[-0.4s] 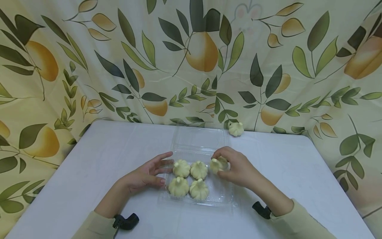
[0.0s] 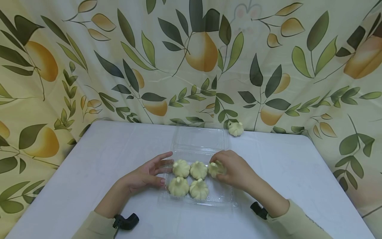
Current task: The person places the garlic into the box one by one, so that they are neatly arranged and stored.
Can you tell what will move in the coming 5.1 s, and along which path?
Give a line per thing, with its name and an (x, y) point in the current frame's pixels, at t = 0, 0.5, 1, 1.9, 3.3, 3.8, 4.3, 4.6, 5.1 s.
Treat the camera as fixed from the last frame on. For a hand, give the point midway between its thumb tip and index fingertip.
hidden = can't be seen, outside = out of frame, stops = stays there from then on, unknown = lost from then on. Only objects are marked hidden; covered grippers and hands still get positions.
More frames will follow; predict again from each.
right hand: (220, 170) (221, 170) (222, 165) (236, 140) (249, 130) (252, 127) (249, 127) (246, 127) (245, 127)

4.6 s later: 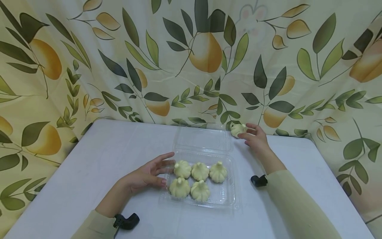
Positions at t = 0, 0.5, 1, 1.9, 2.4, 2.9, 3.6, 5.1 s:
white garlic bulb: (238, 130) (238, 130) (237, 129) (242, 134) (241, 135) (238, 139) (234, 152) (222, 182)
right hand: (249, 129) (247, 128) (244, 128) (245, 131) (245, 133) (241, 137) (237, 150) (225, 184)

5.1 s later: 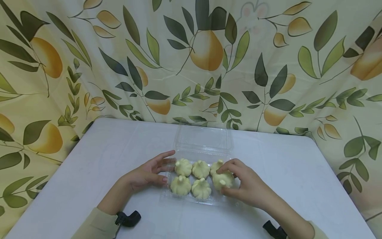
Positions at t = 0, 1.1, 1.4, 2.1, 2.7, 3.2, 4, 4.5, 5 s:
white garlic bulb: (223, 180) (219, 189) stops
left hand: (178, 166) (178, 166) (178, 166) (178, 166) (178, 166) (178, 166) (178, 164) (178, 164) (176, 155)
right hand: (226, 182) (223, 188) (224, 187) (229, 159) (237, 131) (240, 132) (247, 137) (249, 155) (249, 174)

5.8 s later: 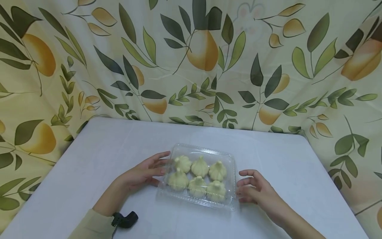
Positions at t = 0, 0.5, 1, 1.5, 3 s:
clear plastic clamshell box: (198, 177) (199, 170) (200, 166) (205, 163) (204, 164)
left hand: (175, 162) (176, 160) (173, 178) (182, 183) (179, 184)
right hand: (244, 181) (239, 193) (240, 185) (244, 181) (242, 188)

